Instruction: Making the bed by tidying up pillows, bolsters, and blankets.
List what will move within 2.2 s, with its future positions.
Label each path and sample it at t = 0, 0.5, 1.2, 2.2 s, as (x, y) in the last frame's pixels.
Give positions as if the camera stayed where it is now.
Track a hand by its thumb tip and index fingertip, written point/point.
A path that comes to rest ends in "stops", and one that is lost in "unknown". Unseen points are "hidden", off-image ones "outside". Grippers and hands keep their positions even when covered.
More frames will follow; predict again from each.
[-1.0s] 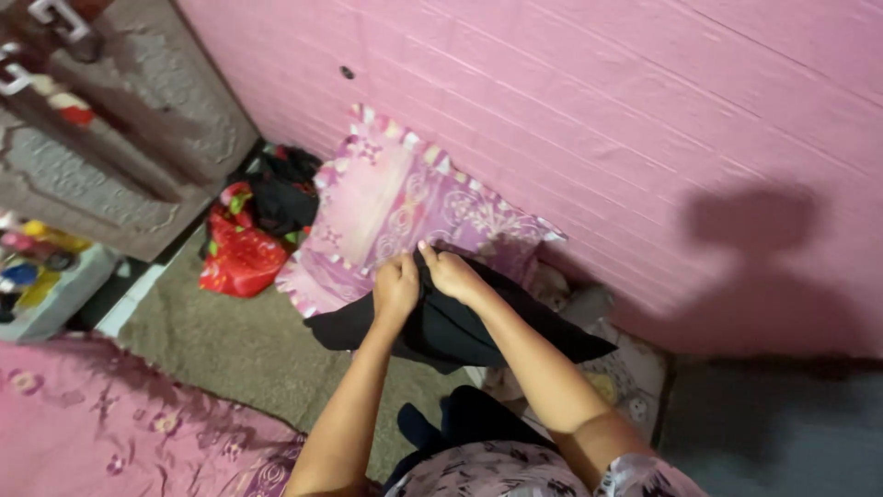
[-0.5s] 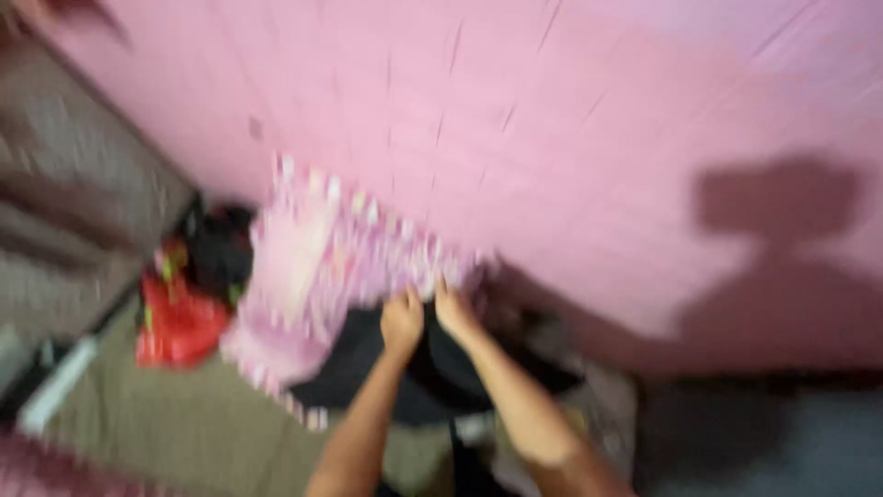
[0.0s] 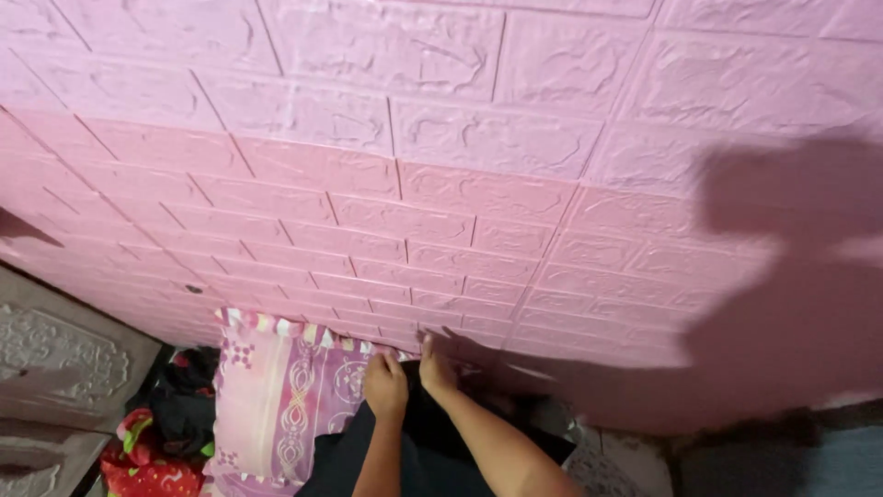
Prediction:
black pillow: (430, 445) (428, 466) outside outside
left hand: (392, 354)/(390, 362) (401, 356)/(397, 364) (427, 454)/(429, 458) (329, 436)/(320, 435)
right hand: (427, 338)/(428, 350) (435, 334)/(432, 356) (416, 412)/(426, 423) (369, 391)/(383, 416)

